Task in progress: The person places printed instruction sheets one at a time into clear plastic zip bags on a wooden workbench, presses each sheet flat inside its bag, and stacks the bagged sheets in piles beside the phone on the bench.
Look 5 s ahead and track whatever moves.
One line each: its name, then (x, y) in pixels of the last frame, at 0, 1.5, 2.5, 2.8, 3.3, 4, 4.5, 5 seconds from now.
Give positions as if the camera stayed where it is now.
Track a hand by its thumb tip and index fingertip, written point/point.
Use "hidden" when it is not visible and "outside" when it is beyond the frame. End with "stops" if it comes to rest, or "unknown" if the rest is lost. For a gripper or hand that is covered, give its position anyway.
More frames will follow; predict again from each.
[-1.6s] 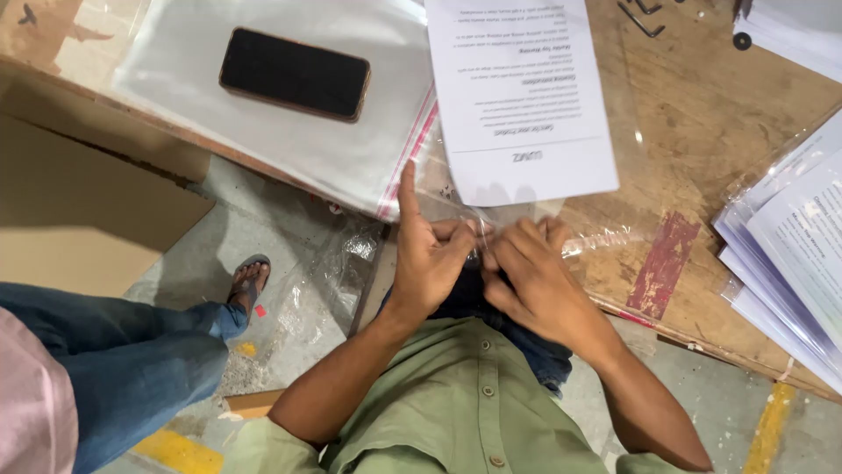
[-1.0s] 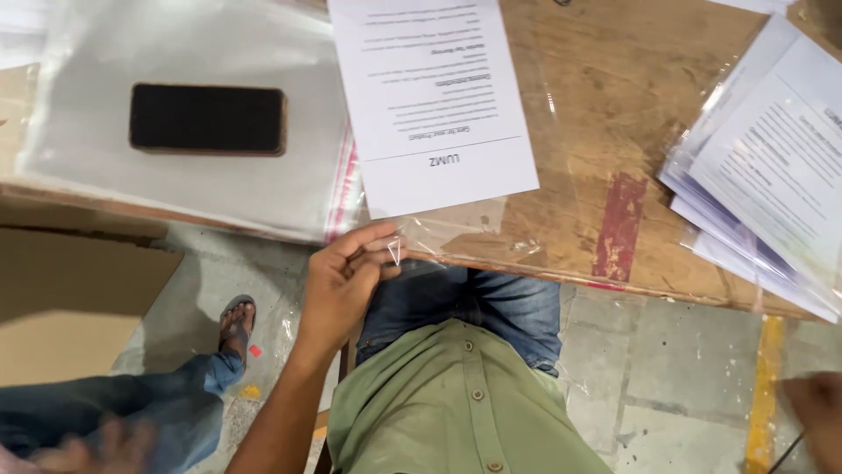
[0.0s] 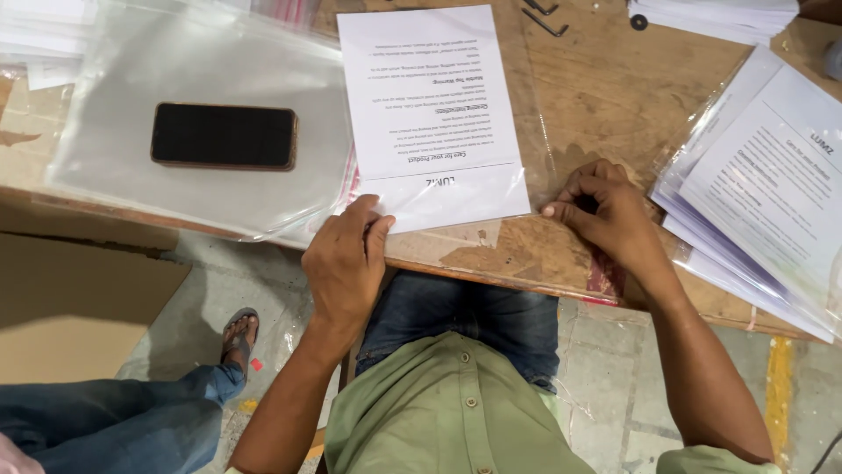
clear bag with LUMZ care sheet: (441, 118) (461, 129) (580, 115) outside (832, 172) (786, 165) stops
left hand: (392, 220)/(375, 200) (468, 244)/(467, 189) (409, 231)/(435, 209) (420, 239)/(430, 214) (416, 239)/(420, 210) (413, 250)/(414, 221) stops
right hand: (547, 213)/(562, 203) (512, 222)/(510, 176) (723, 191)/(736, 130) outside (731, 261)/(785, 212) outside outside outside

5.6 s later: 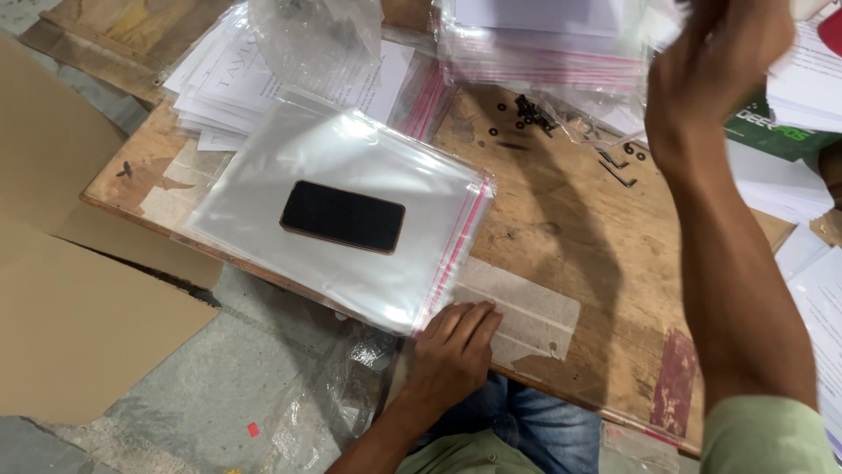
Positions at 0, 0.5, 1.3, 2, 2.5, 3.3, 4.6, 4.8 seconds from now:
clear bag with assembly diagram sheet: (763, 26) (560, 268) (548, 242) (545, 238) (548, 246) (551, 240) (531, 249) (530, 247)
left hand: (485, 331)/(494, 309) (493, 342)/(458, 282) (484, 367)/(481, 331) (498, 358)/(475, 304) (540, 371)/(563, 337) (482, 341)/(482, 334) (466, 326)/(444, 284) (465, 326)/(442, 283)
right hand: outside/(658, 2) (558, 398)/(555, 382) (517, 382)/(512, 361) (515, 392)/(520, 373) (561, 382)/(563, 367) outside (607, 347)/(615, 342) (606, 345)/(615, 341)

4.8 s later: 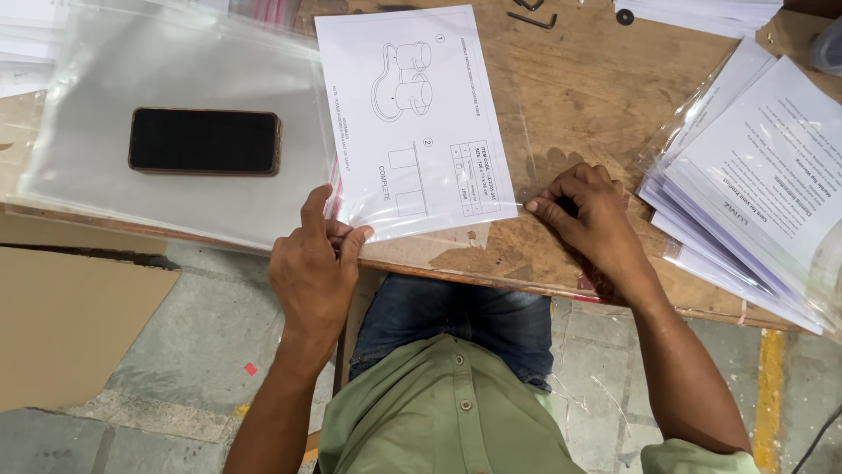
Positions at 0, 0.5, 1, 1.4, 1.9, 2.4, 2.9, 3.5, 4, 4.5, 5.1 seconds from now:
clear bag with assembly diagram sheet: (421, 122) (422, 120) (412, 123) (405, 115) (756, 138) (750, 166) (784, 170) (771, 159) (764, 172) stops
clear bag with LUMZ care sheet: hidden hidden hidden hidden hidden outside outside outside outside outside (471, 83)
left hand: (370, 231)/(326, 191) (362, 227)/(333, 183) (439, 237)/(421, 189) (415, 243)/(394, 183) (382, 228)/(407, 188) (364, 87)/(380, 42) outside outside outside outside (490, 253)/(506, 241)
right hand: (529, 210)/(542, 203) (532, 202)/(563, 185) (444, 237)/(458, 181) (504, 213)/(501, 166) outside (734, 230)/(764, 191) (730, 268)/(765, 233) (721, 255)/(748, 222) (720, 247)/(769, 212) (749, 246)/outside (550, 251)/(548, 210)

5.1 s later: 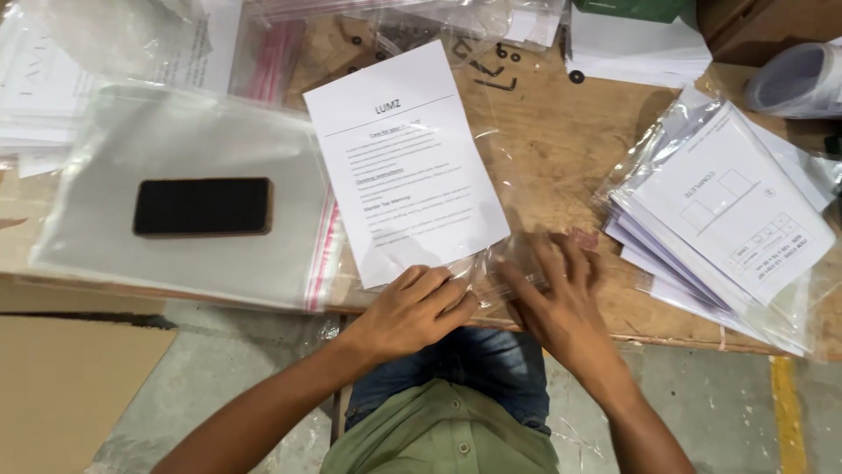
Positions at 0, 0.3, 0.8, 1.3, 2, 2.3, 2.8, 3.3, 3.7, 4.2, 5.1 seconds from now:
clear bag with LUMZ care sheet: (412, 166) (430, 219) (444, 178) (380, 200) (341, 211) (339, 212) (339, 212) (336, 213) (348, 211) (336, 212) (337, 204)
left hand: (453, 311)/(466, 299) (434, 371)/(452, 351) (419, 318)/(432, 295) (382, 341)/(350, 290) (364, 324)/(327, 285) (368, 327)/(326, 284) (366, 327)/(320, 282) (365, 328)/(317, 282) (368, 328)/(320, 281) (355, 324)/(313, 279) (354, 322)/(305, 278)
right hand: (512, 305)/(504, 267) (510, 349)/(498, 320) (529, 288)/(524, 262) (417, 346)/(405, 324) (382, 344)/(373, 327) (392, 344)/(381, 332) (379, 344)/(371, 332) (380, 342)/(370, 322) (395, 338)/(378, 334) (384, 348)/(370, 325) (665, 298)/(666, 294)

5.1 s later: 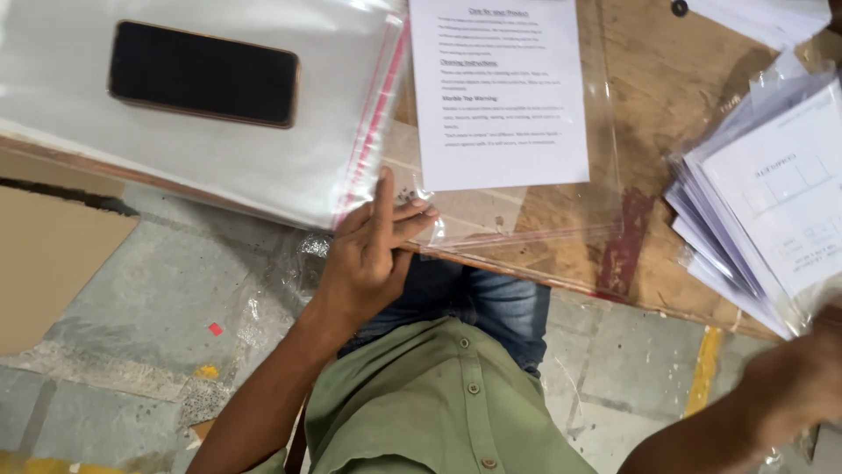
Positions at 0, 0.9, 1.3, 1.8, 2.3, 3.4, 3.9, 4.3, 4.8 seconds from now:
clear bag with LUMZ care sheet: (507, 82) (505, 91) (522, 79) (518, 76) (525, 75) (502, 96) stops
left hand: (416, 234)/(385, 170) (424, 238)/(393, 172) (421, 237)/(398, 169) (421, 234)/(399, 166) (440, 250)/(425, 176) (391, 213)/(368, 175) (396, 191)/(369, 146) (402, 205)/(359, 121) (406, 199)/(358, 116)
right hand: (755, 286)/(757, 283) (436, 269)/(433, 247) (445, 270)/(437, 243) (512, 245)/(504, 231) unknown

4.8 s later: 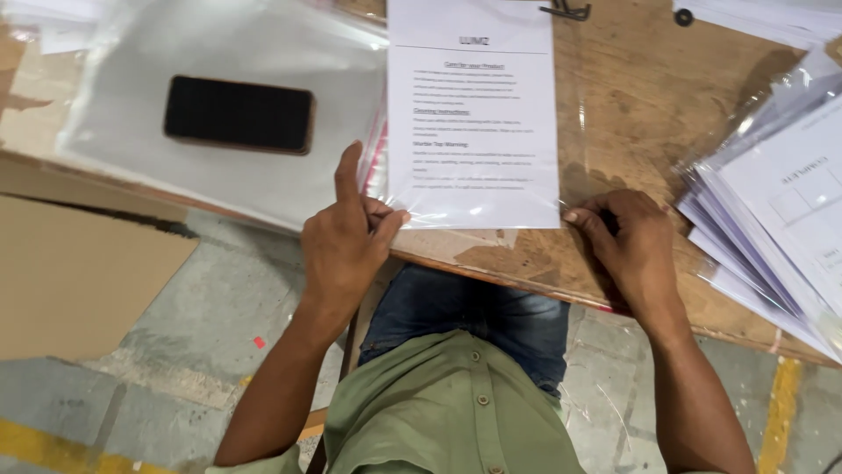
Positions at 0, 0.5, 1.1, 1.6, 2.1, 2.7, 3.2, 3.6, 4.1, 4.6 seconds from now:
clear bag with LUMZ care sheet: (479, 113) (472, 116) (482, 112) (481, 113) (477, 97) outside outside outside outside outside
left hand: (405, 215)/(352, 146) (396, 217)/(340, 153) (414, 226)/(424, 176) (456, 253)/(413, 175) (422, 205)/(438, 170) (429, 221)/(451, 191) (648, 261)/(683, 238) (641, 265)/(672, 243) (632, 265)/(663, 238) (631, 265)/(659, 237)
right hand: (568, 215)/(583, 213) (566, 213)/(587, 211) (567, 212)/(581, 183) (545, 224)/(591, 165) (492, 202)/(486, 160) outside outside (789, 267)/(813, 234) outside (797, 282)/(809, 245)

